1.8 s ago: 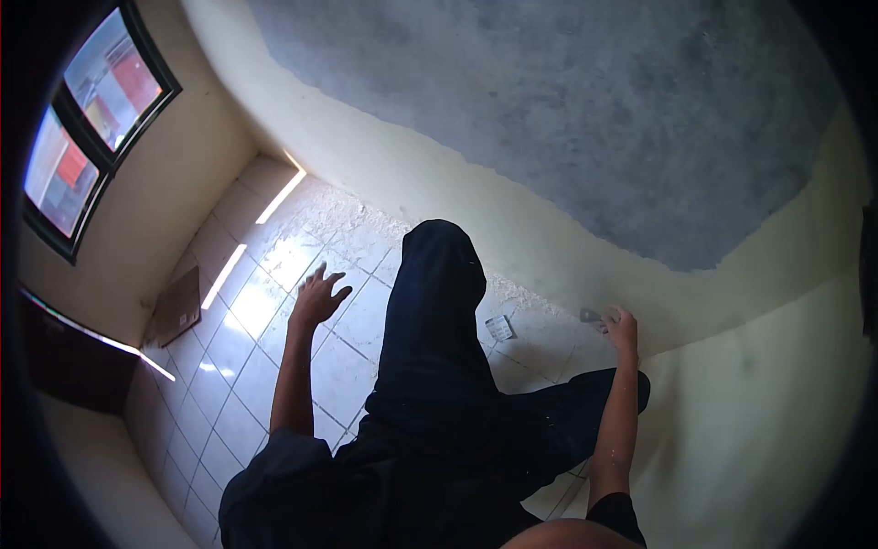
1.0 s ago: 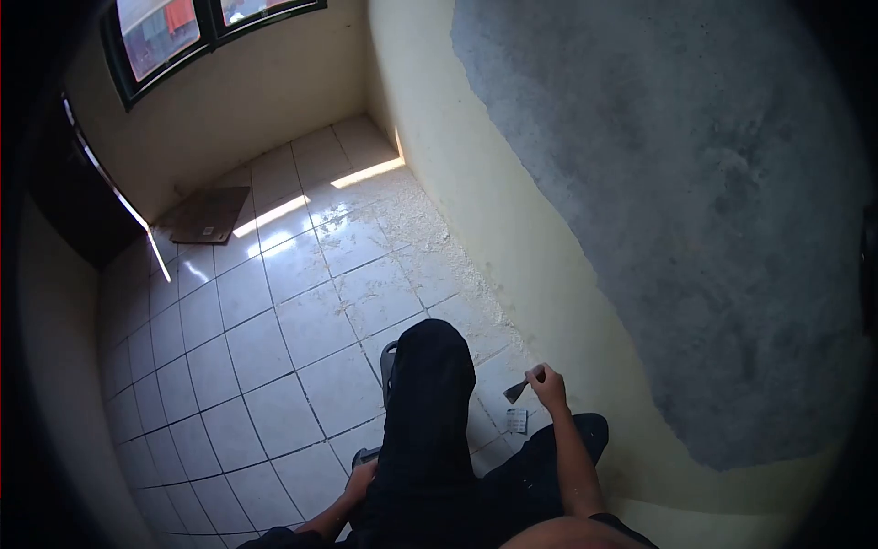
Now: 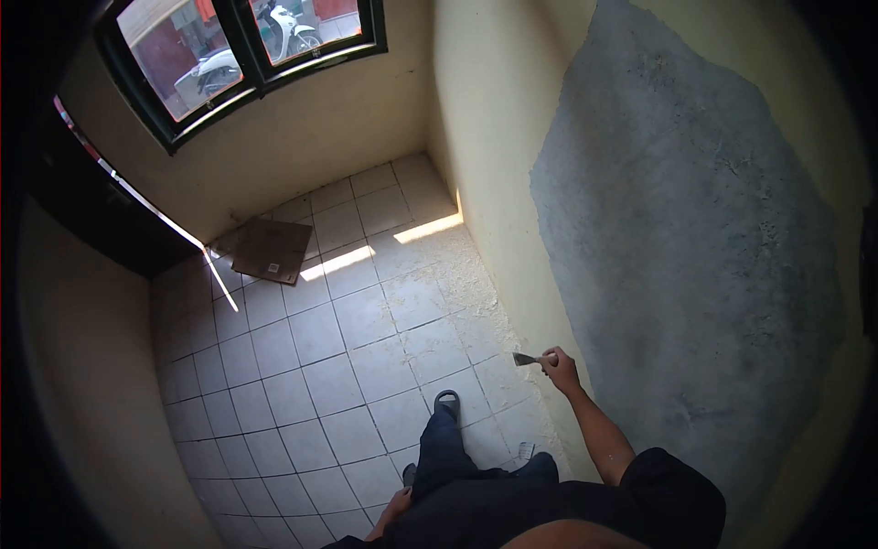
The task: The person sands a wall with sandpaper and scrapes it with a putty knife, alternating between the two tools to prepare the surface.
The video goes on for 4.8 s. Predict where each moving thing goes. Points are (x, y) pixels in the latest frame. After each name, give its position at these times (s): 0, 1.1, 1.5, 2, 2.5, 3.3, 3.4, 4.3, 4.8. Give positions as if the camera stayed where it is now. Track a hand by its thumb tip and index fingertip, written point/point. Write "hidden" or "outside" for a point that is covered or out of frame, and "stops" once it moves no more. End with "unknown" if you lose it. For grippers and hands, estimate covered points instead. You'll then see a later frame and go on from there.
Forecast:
putty knife with wooden handle: (535, 360) hidden hidden hidden (535, 227) (504, 221) (508, 218) stops
left hand: (416, 486)/(418, 487) (425, 316)/(416, 320) (382, 260)/(370, 273) (387, 266)/(370, 274) (487, 179)/(493, 178) (471, 165)/(479, 160) (467, 162)/(475, 157) (449, 153)/(456, 147) (463, 163)/(470, 160)
right hand: (540, 360)/(545, 357) (514, 342)/(523, 343) (455, 329)/(462, 328) (462, 275)/(461, 280) (540, 239)/(548, 227) (502, 230)/(512, 225) (508, 220)/(520, 217) (508, 211)/(519, 211) (505, 209)/(518, 209)

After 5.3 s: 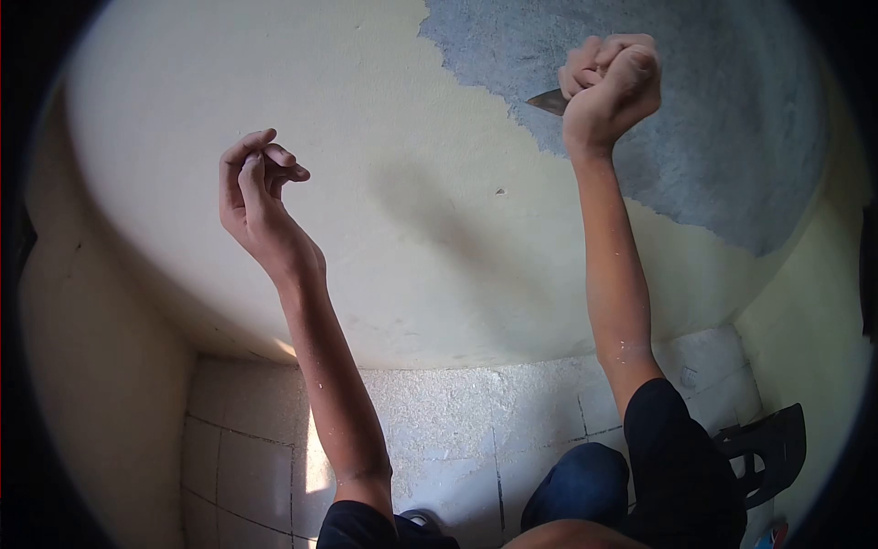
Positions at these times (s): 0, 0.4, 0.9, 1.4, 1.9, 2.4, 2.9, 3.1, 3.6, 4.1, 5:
putty knife with wooden handle: (573, 95) (580, 88) (536, 117) (558, 116) (448, 62) (447, 50) (433, 14) (442, 7) (440, 37) (428, 16) (416, 8)
left hand: (253, 160)/(274, 131) (256, 157)/(282, 131) (248, 153)/(271, 125) (240, 158)/(262, 131) (236, 169)/(254, 144) (216, 183)/(229, 156) (194, 196)/(204, 168) (200, 194)/(209, 167) (193, 201)/(201, 172) (180, 208)/(186, 180) (175, 214)/(179, 191)
right hand: (642, 48)/(604, 58) (638, 46)/(594, 59) (554, 59)/(536, 79) (621, 70)/(581, 89) (447, 0)/(448, 26) outside/(469, 2) outside outside outside outside outside

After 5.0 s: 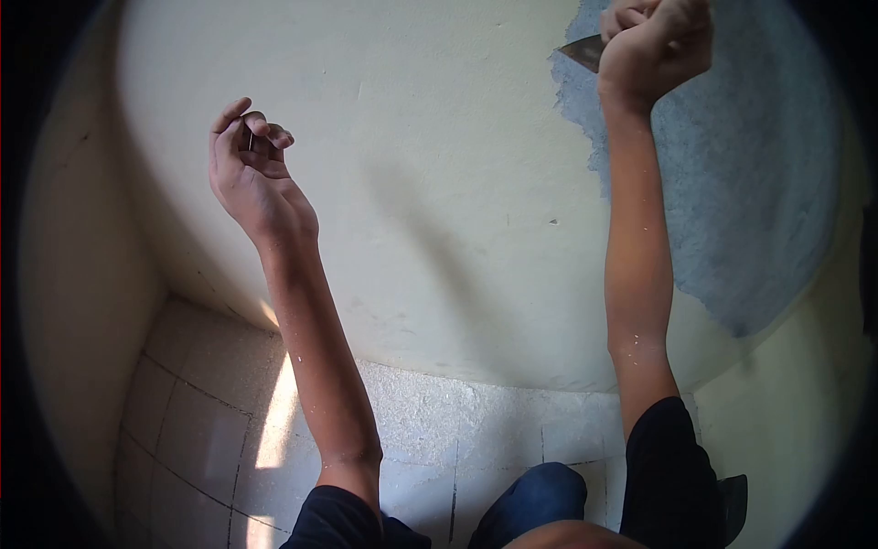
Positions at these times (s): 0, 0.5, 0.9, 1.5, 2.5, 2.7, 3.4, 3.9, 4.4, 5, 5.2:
putty knife with wooden handle: (609, 47) (608, 60) (587, 68) (648, 63) (518, 220) (456, 254) (663, 274) (685, 244) (725, 309) (631, 223) (619, 218)
left hand: (236, 125)/(247, 101) (228, 130)/(237, 107) (234, 132)/(242, 110) (221, 128)/(230, 102) (226, 126)/(235, 102) (254, 103)/(274, 76) (618, 287)/(602, 260) (648, 190)/(643, 209) (702, 287)/(695, 287) (620, 155)/(617, 142) (612, 170)/(605, 141)
right hand: outside/(655, 16) (685, 17)/(641, 30) (629, 19)/(615, 42) (734, 48)/(678, 44) (504, 223)/(506, 212) (425, 270)/(451, 257) (725, 259)/(700, 253) (721, 241)/(701, 250) (765, 310)/(748, 305) (643, 237)/(637, 213) (619, 227)/(626, 178)

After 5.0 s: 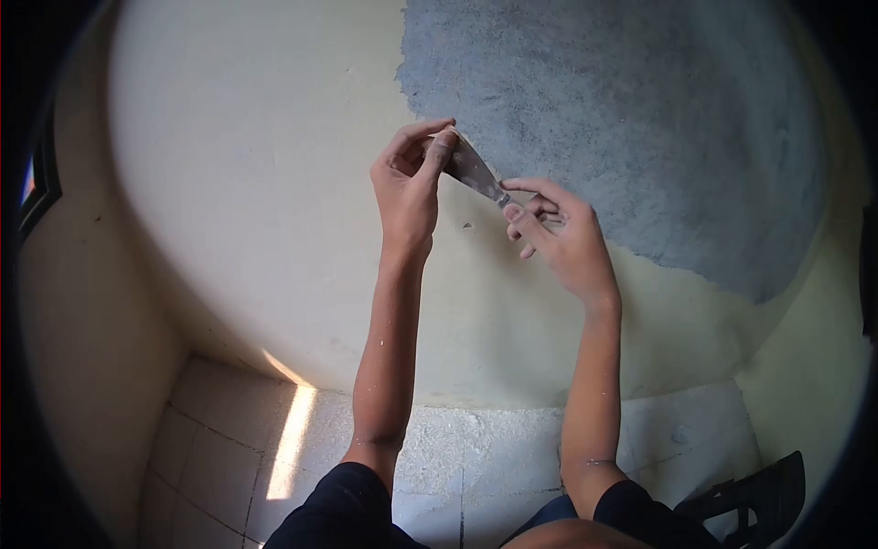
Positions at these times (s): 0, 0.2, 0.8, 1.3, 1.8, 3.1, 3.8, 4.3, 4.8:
putty knife with wooden handle: (497, 195) (484, 195) (510, 185) (508, 191) (515, 193) (506, 192) (506, 193) (511, 193) (493, 175)
left hand: (450, 134)/(453, 124) (452, 152)/(443, 128) (469, 183)/(421, 121) (484, 170)/(420, 115) (477, 176)/(429, 119) (495, 163)/(420, 103) (494, 173)/(421, 110) (495, 166)/(421, 107) (478, 144)/(415, 102)
right hand: (512, 205)/(509, 184) (488, 204)/(484, 154) (506, 193)/(513, 155) (499, 191)/(510, 158) (508, 192)/(518, 160) (498, 192)/(506, 155) (499, 194)/(506, 158) (500, 192)/(508, 158) (487, 170)/(499, 137)

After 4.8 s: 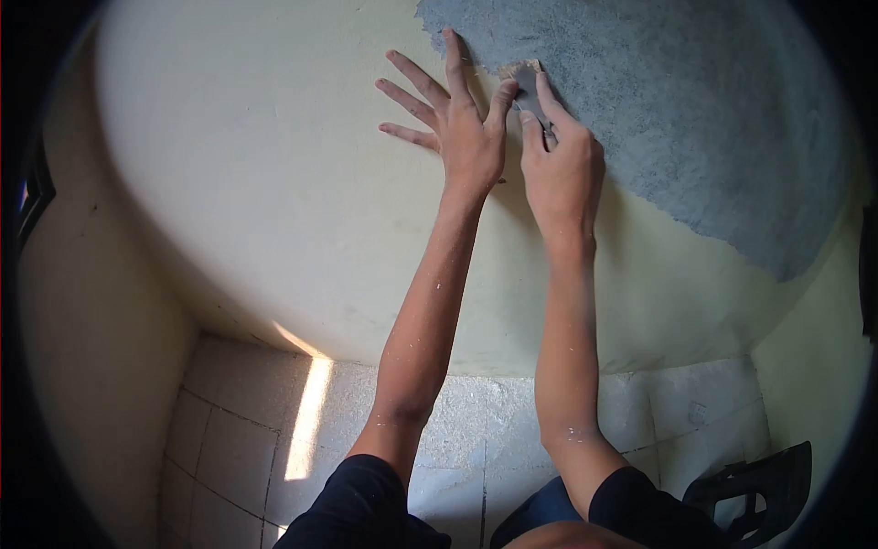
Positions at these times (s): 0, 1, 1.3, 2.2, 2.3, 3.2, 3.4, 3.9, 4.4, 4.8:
putty knife with wooden handle: (540, 121) (550, 130) (534, 119) (539, 130) (528, 126) (549, 110) (501, 66) outside outside outside
left hand: (521, 87)/(446, 40) (544, 114)/(428, 52) (531, 104)/(425, 52) (529, 105)/(431, 49) (518, 103)/(434, 51) (500, 128)/(488, 115) (498, 120)/(485, 126) (353, 83)/(372, 71) (285, 105)/(304, 90) (260, 107)/(277, 90)
right hand: (535, 115)/(546, 80) (543, 132)/(551, 96) (528, 121)/(539, 86) (532, 130)/(539, 95) (520, 124)/(530, 88) (594, 76)/(569, 59) outside unknown

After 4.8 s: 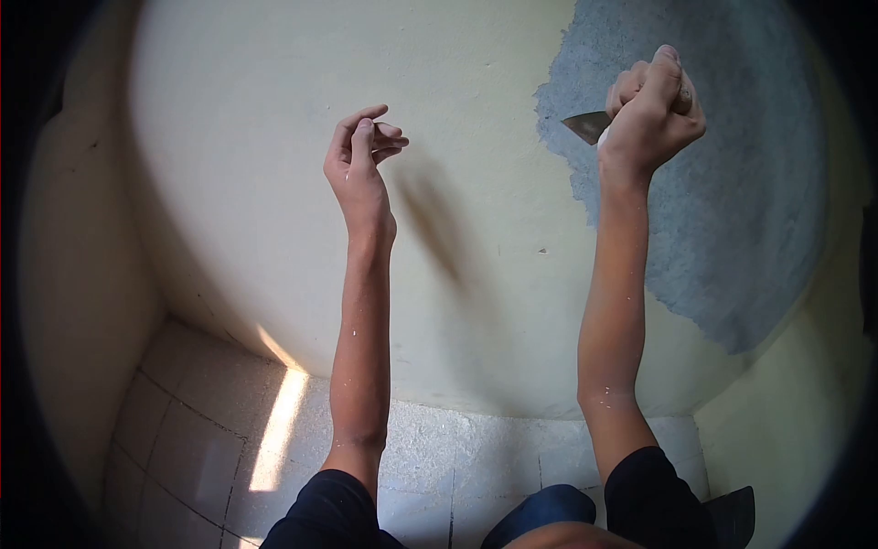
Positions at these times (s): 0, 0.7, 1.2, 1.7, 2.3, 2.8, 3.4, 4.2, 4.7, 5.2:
putty knife with wooden handle: (617, 119) (590, 139) (608, 137) (575, 118) (562, 126) (591, 131) (583, 144) (546, 170) (465, 426) (535, 229)
left hand: (368, 122)/(385, 109) (361, 119)/(380, 107) (358, 120)/(376, 105) (352, 119)/(369, 103) (331, 122)/(352, 108) (325, 121)/(342, 101) (319, 119)/(336, 98) (306, 115)/(322, 93) (314, 112)/(331, 95) (216, 126)/(225, 89)
right hand: (655, 55)/(627, 104) (625, 76)/(607, 122) (661, 74)/(636, 133) (606, 50)/(589, 98) (587, 64)/(573, 114) (606, 62)/(598, 118) (627, 79)/(604, 134) (552, 119)/(546, 164) (418, 459)/(432, 451) (529, 176)/(520, 207)

